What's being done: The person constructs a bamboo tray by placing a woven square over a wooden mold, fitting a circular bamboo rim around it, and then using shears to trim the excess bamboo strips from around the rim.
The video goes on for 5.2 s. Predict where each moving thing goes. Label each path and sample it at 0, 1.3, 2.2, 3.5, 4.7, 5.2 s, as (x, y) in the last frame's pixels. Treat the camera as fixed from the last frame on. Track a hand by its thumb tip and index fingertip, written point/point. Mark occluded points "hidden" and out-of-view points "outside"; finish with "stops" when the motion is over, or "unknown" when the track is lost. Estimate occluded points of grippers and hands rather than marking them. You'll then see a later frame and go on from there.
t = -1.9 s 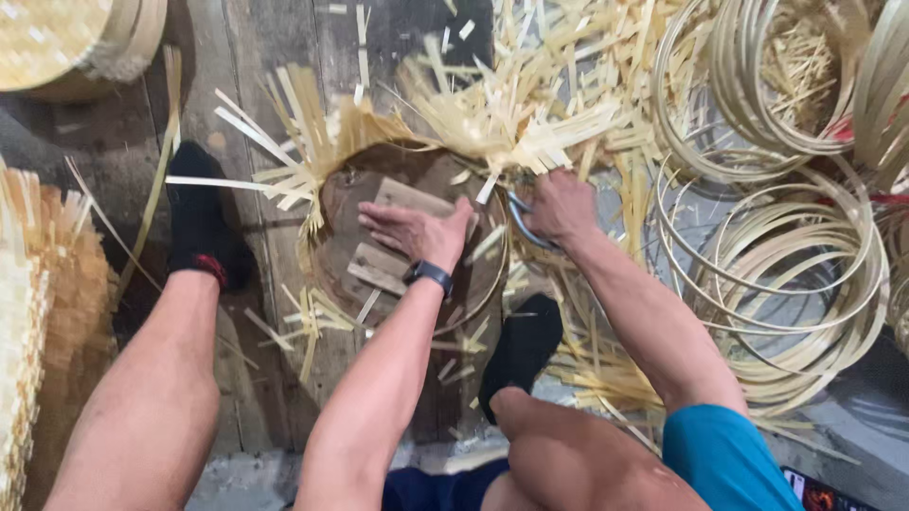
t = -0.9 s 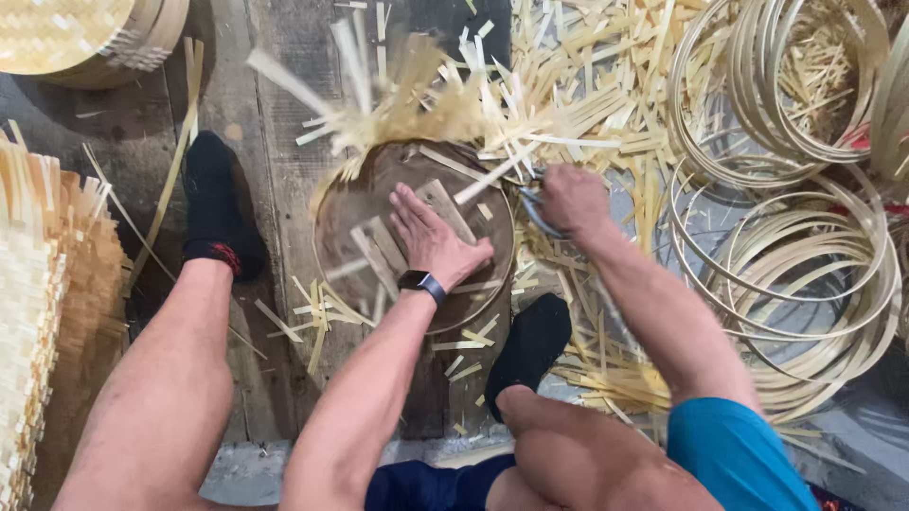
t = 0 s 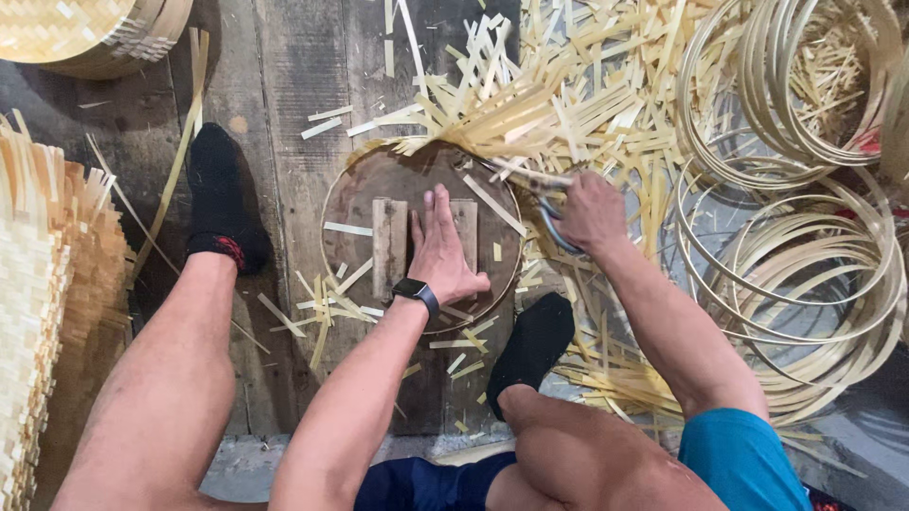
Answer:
metal shears with blue-grey handles: (550, 207) (551, 212) (524, 199) (592, 206) (595, 192) (595, 192)
bunch of frayed bamboo trimmings: (504, 121) (562, 132) (549, 126) (642, 65) hidden hidden
left hand: (486, 281)/(437, 189) (444, 299)/(467, 240) (427, 306)/(467, 260) (451, 310)/(471, 263) (490, 152)/(477, 147) (370, 144)/(352, 157)
right hand: (542, 203)/(577, 193) (550, 212)/(579, 203) (530, 196)/(552, 184) (567, 206)/(578, 193) (528, 228)/(535, 221) (531, 254)/(539, 251)

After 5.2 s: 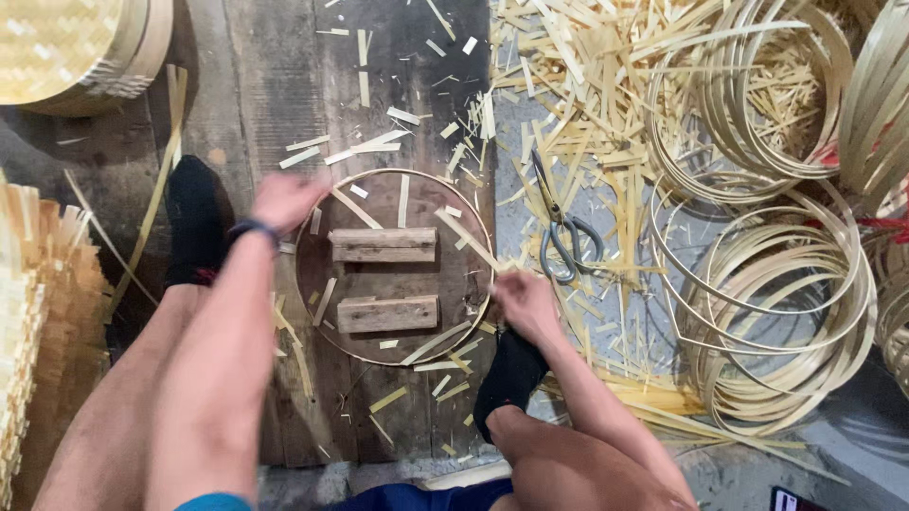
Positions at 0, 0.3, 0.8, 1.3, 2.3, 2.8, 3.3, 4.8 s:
round wooden mold with two handles: (393, 270) (393, 273) (401, 248) (404, 249) (516, 292) (497, 276) hidden (423, 234)
round woven bamboo tray: (393, 267) (392, 273) (401, 248) (404, 250) (333, 209) (368, 241) (389, 260) outside
left hand: (331, 185)/(316, 197) (313, 225)/(307, 223) (382, 331)/(373, 325) (393, 331)/(383, 330) (243, 238)/(248, 207) (220, 170)/(251, 198) (272, 218)/(290, 204) (125, 99)/(134, 69)
right hand: (494, 288)/(503, 284) (478, 303)/(482, 303) (490, 286)/(492, 279) (485, 284)/(495, 288) (562, 276)/(531, 262) (527, 289)/(478, 272) (498, 294)/(508, 280) (515, 309)/(512, 307)

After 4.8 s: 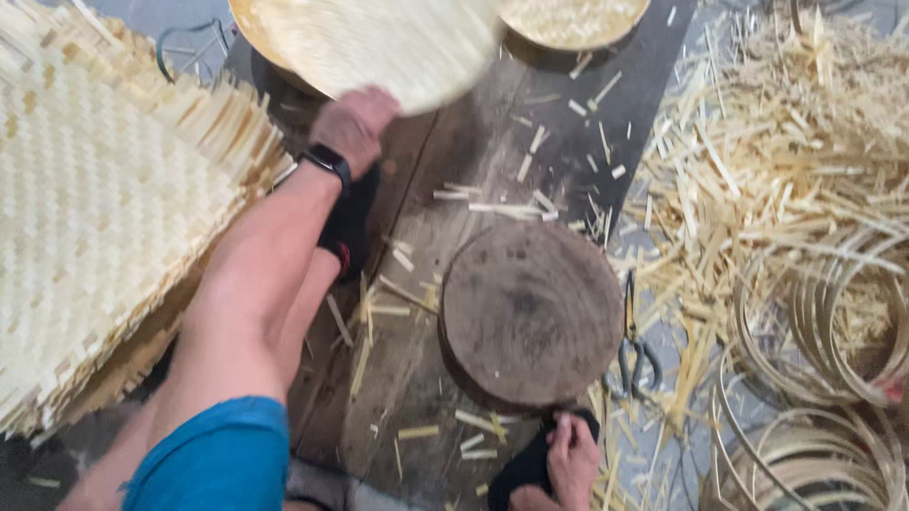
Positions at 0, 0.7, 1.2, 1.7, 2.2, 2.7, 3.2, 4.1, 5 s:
round woven bamboo tray: (384, 28) outside (327, 68) stops
square woven bamboo mat: (92, 213) (92, 213) (92, 213) (87, 211) outside (533, 300) (529, 303) (522, 317) (530, 311)
left hand: (375, 127)/(394, 112) (356, 78)/(367, 71) (208, 288)/(147, 230) (174, 285)/(166, 276) outside (500, 426)/(511, 403) (451, 275)/(441, 269) (485, 401)/(537, 363) (489, 425)/(546, 352)
right hand: (565, 419)/(559, 417) (573, 414)/(564, 415) (582, 407)/(574, 407) (586, 406)/(577, 408) (596, 405)/(585, 404) (671, 367)/(644, 358) (614, 361)/(618, 349) (603, 366)/(617, 351) (614, 357)/(630, 344)

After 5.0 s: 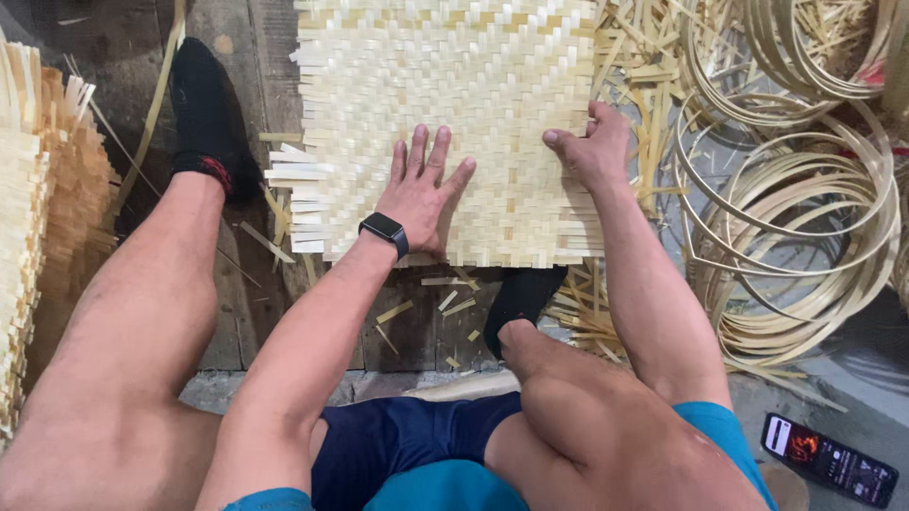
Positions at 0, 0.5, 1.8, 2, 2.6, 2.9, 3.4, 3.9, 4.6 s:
square woven bamboo mat: (443, 121) (458, 107) (450, 137) stops
thin bamboo hoop: (784, 187) (784, 187) (595, 182) (597, 218) (608, 254) (559, 195) outside (484, 48) (510, 122)
left hand: (440, 257)/(471, 159) (456, 236)/(492, 151) (464, 126)/(490, 123) (440, 159)/(492, 181) (396, 96)/(446, 218) (389, 112)/(391, 180) (240, 93)/(279, 142) (223, 34)/(253, 86) (288, 27)/(335, 82)
right hand: (550, 136)/(567, 114) (618, 128)/(657, 99) (609, 235)/(713, 84) (517, 130)/(621, 96) (464, 168)/(546, 184) (577, 65)/(656, 102) (763, 55)/(678, 67) (741, 58)/(652, 96) (717, 61)/(676, 121)

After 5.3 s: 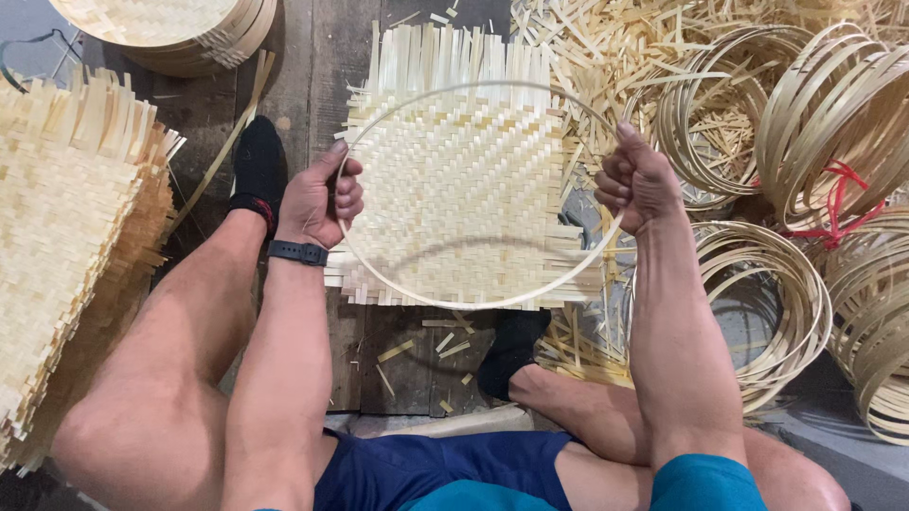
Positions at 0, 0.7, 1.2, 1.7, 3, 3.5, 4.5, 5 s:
square woven bamboo mat: (457, 182) (457, 182) (457, 182) (457, 182) (457, 182) (454, 153) (456, 179) (462, 193)
thin bamboo hoop: (483, 194) (455, 161) (445, 202) (445, 201) (446, 201) (462, 184) (456, 197) (462, 206)
left hand: (336, 143)/(350, 170) (315, 163)/(342, 163) (354, 205)/(352, 182) (361, 205)/(350, 190) (363, 209)/(351, 201) (455, 107)/(454, 110) (458, 110)/(451, 124) (457, 110)/(446, 130)
right hand: (619, 121)/(639, 165) (598, 142)/(570, 164) (534, 209)/(539, 203) (532, 207)/(542, 202) (506, 210)/(525, 177) (415, 279)/(417, 233) (522, 134)/(523, 169) (531, 158)/(524, 185)

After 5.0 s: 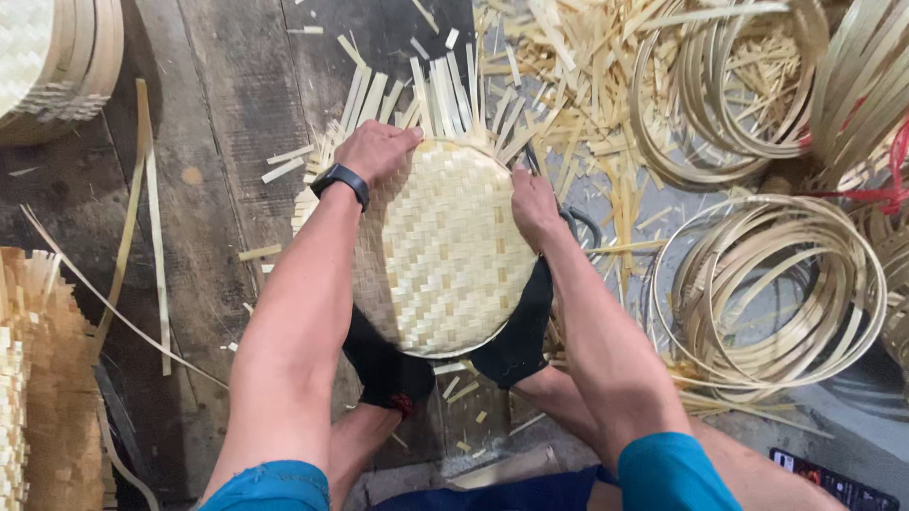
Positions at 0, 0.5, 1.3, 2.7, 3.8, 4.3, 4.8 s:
square woven bamboo mat: (443, 238) (439, 244) (426, 224) (425, 278) (423, 264) stops
thin bamboo hoop: (445, 247) (443, 252) (427, 229) hidden hidden hidden hidden
left hand: (419, 133)/(409, 156) (335, 147)/(328, 141) (249, 203)/(281, 205) (283, 242)/(247, 231) (410, 246)/(385, 214) (407, 248)/(382, 217) (402, 249)/(381, 217)
right hand: (519, 166)/(513, 192) (363, 158)/(397, 167) (571, 174)/(585, 150) (539, 236)/(526, 238) (651, 94)/(640, 79) (602, 309)/(591, 305) (684, 304)/(675, 326)

